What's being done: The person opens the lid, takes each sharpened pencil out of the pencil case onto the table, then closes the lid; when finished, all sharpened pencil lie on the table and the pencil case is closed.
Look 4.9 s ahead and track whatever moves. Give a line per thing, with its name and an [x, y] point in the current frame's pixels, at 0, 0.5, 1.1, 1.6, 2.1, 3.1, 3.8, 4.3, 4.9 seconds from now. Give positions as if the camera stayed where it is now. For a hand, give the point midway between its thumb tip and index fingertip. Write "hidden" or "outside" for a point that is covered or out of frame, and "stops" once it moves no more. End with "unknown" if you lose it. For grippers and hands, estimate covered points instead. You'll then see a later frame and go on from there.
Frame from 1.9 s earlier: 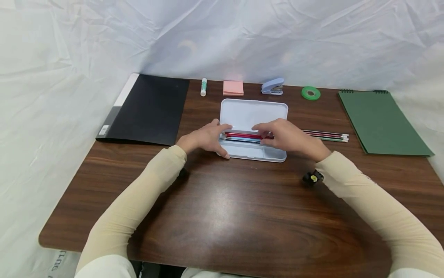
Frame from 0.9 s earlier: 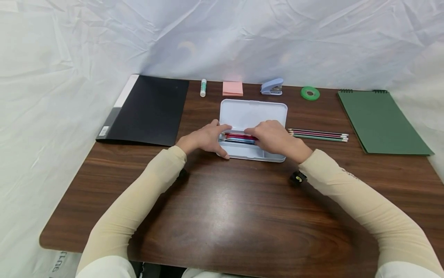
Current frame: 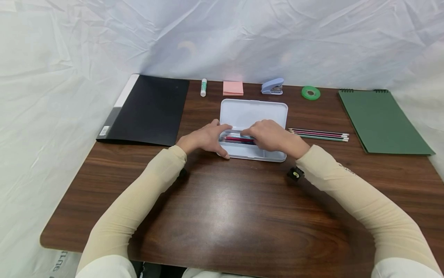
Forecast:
light blue pencil: [246, 138] [245, 136] [250, 135] [266, 136] [291, 138] [310, 141] [312, 141] [313, 138] [323, 140]
right hand: [249, 138] [249, 138] [251, 136] [269, 138] [294, 140] [317, 142] [322, 139] [323, 137] [320, 134]

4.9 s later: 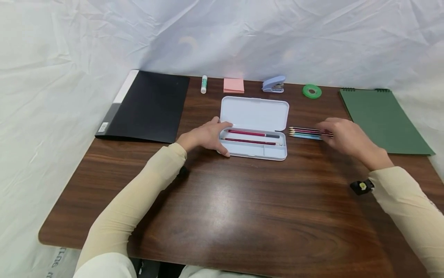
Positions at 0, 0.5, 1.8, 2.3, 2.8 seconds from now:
dark red pencil with white eraser: [253, 142] [253, 142] [249, 141] [249, 139] [257, 132]
right hand: [321, 133] [270, 133] [251, 137] [250, 138] [256, 133]

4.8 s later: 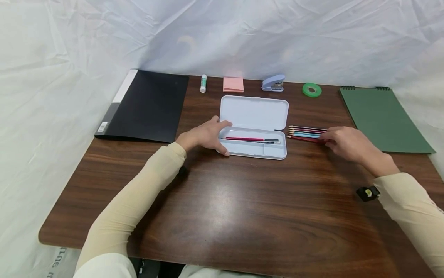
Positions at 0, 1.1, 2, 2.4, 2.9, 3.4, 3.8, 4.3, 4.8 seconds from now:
right hand: [327, 143] [332, 138] [286, 130] [259, 137] [253, 137] [252, 139] [252, 139] [250, 139] [256, 137]

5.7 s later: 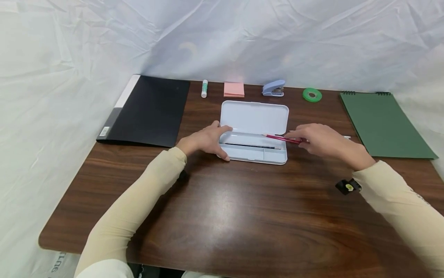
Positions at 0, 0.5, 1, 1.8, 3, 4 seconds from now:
red pencil with dark grey end: [289, 141] [312, 144] [315, 146] stops
right hand: [296, 143] [319, 145] [326, 147] [330, 146] [311, 137] [252, 146]

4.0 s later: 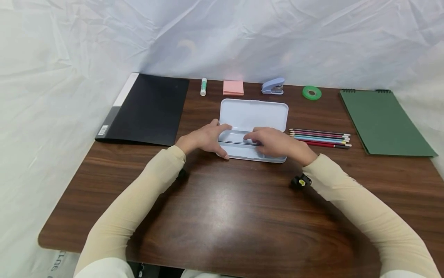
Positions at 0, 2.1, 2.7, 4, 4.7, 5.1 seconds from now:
black striped pencil: [250, 144] [250, 143] [256, 138] [310, 144] [316, 148] [317, 150]
right hand: [251, 145] [251, 145] [259, 139] [318, 146] [324, 150] [325, 149]

